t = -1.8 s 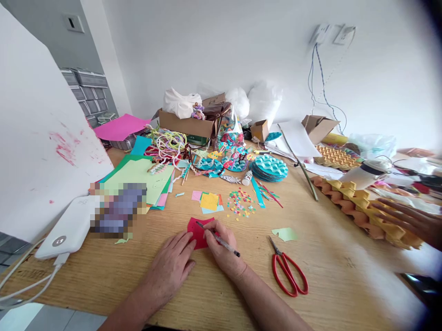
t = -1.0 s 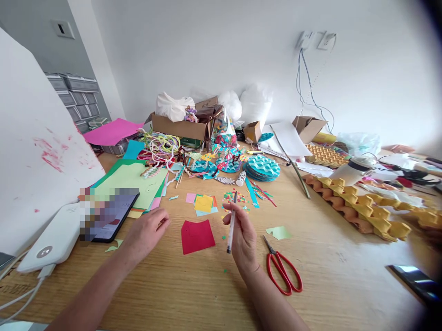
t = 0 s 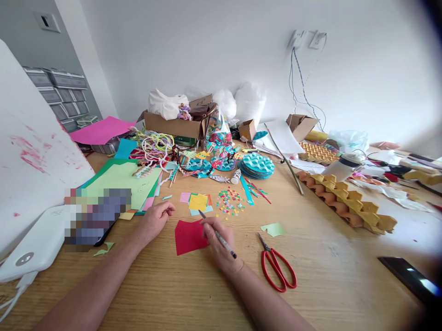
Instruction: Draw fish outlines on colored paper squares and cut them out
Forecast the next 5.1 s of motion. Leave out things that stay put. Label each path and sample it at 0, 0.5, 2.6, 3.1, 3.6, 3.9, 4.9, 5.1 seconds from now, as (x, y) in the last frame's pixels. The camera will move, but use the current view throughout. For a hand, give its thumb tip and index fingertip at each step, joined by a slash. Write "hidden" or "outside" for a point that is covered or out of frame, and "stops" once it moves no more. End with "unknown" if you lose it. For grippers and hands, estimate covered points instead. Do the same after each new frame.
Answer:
pen with black ends: (218, 235) (205, 240) (220, 212) (220, 212) (229, 204) (221, 219) (201, 223) (208, 215)
yellow paper square: (198, 202) (198, 202) (200, 201) (198, 195) (195, 184) (194, 212) (195, 239) (196, 237)
left hand: (165, 214)/(174, 213) (170, 212)/(177, 215) (198, 200)/(198, 194) unknown
right hand: (206, 224)/(200, 228) (206, 232)/(191, 228) (217, 214)/(214, 209) (218, 215)/(214, 210) (226, 208)/(224, 202) (213, 215)/(213, 217) (202, 233)/(196, 228) (209, 220)/(201, 217)

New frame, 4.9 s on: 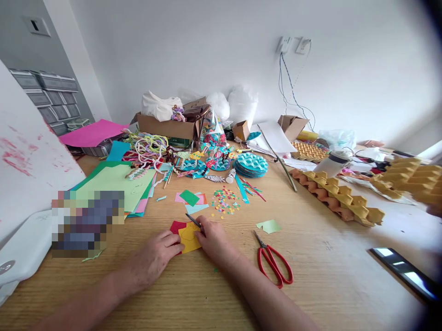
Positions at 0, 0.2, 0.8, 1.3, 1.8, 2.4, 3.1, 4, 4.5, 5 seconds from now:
pen with black ends: (196, 222) (203, 213) (219, 225) (216, 239) (215, 236) (208, 243) (206, 242) (205, 242) (206, 244) (208, 246)
right hand: (197, 233)/(191, 228) (203, 219)/(196, 216) (208, 220)/(199, 212) (204, 234)/(200, 234) (204, 233)/(201, 235) (199, 238)/(195, 239) (197, 239)/(192, 240) (196, 239)/(192, 240) (197, 240)/(193, 242) (199, 242)/(196, 244)

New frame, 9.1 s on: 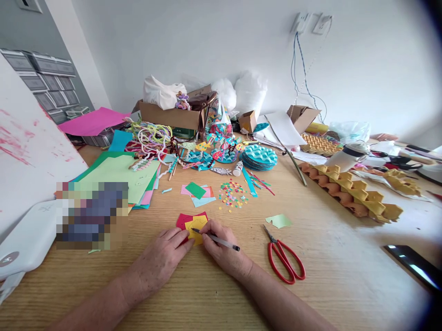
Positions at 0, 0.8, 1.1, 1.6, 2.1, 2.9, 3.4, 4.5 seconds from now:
pen with black ends: (215, 239) (215, 239) (216, 239) (215, 239) (215, 239) (216, 238) (216, 238) (219, 228)
left hand: (183, 246)/(194, 240) (182, 245)/(194, 241) (182, 245)/(194, 240) (183, 245)/(194, 240) (183, 246)/(194, 241) (183, 246)/(195, 241) (183, 246)/(194, 241) (192, 244)/(194, 221)
right hand: (205, 236)/(202, 238) (205, 235)/(202, 238) (205, 235)/(202, 238) (205, 235)/(202, 238) (205, 235)/(202, 239) (204, 236)/(202, 238) (205, 236)/(202, 239) (210, 238)/(206, 217)

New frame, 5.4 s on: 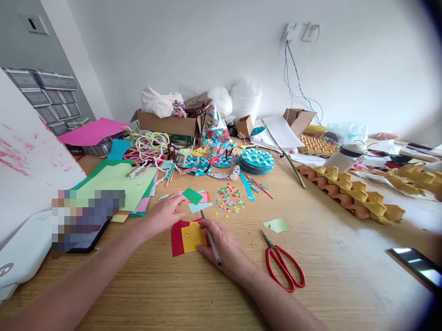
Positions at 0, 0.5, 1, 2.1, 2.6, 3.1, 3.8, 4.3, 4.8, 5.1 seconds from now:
pen with black ends: (211, 239) (217, 235) (217, 235) (224, 231) (220, 231) (217, 233) (220, 244) (214, 245) stops
small dark green paper square: (193, 196) (194, 196) (194, 196) (193, 228) (196, 232) (195, 233) (193, 234) stops
left hand: (182, 212)/(188, 202) (194, 193)/(195, 188) (194, 194)/(195, 189) (188, 234)/(190, 231) (172, 227)/(182, 230) (179, 245)/(190, 251) (183, 250)/(192, 249) stops
right hand: (203, 249)/(198, 227) (208, 236)/(202, 224) (207, 236)/(202, 223) (208, 230)/(210, 218) (211, 231)/(209, 223) (210, 233)/(207, 221) (205, 233)/(200, 237) (202, 241)/(197, 240) stops

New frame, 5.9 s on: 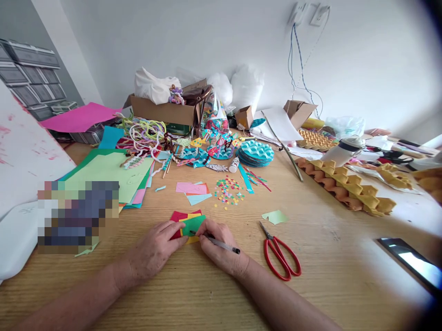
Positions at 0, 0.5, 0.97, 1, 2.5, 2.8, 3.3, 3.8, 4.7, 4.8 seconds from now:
right hand: (204, 239)/(198, 240) (205, 239)/(198, 241) (202, 233)/(196, 233) (201, 233)/(196, 233) (201, 233)/(196, 232) (199, 232)/(194, 231) (204, 236)/(198, 237) (204, 235)/(199, 235) (204, 237)/(199, 238) (205, 237)/(200, 238)

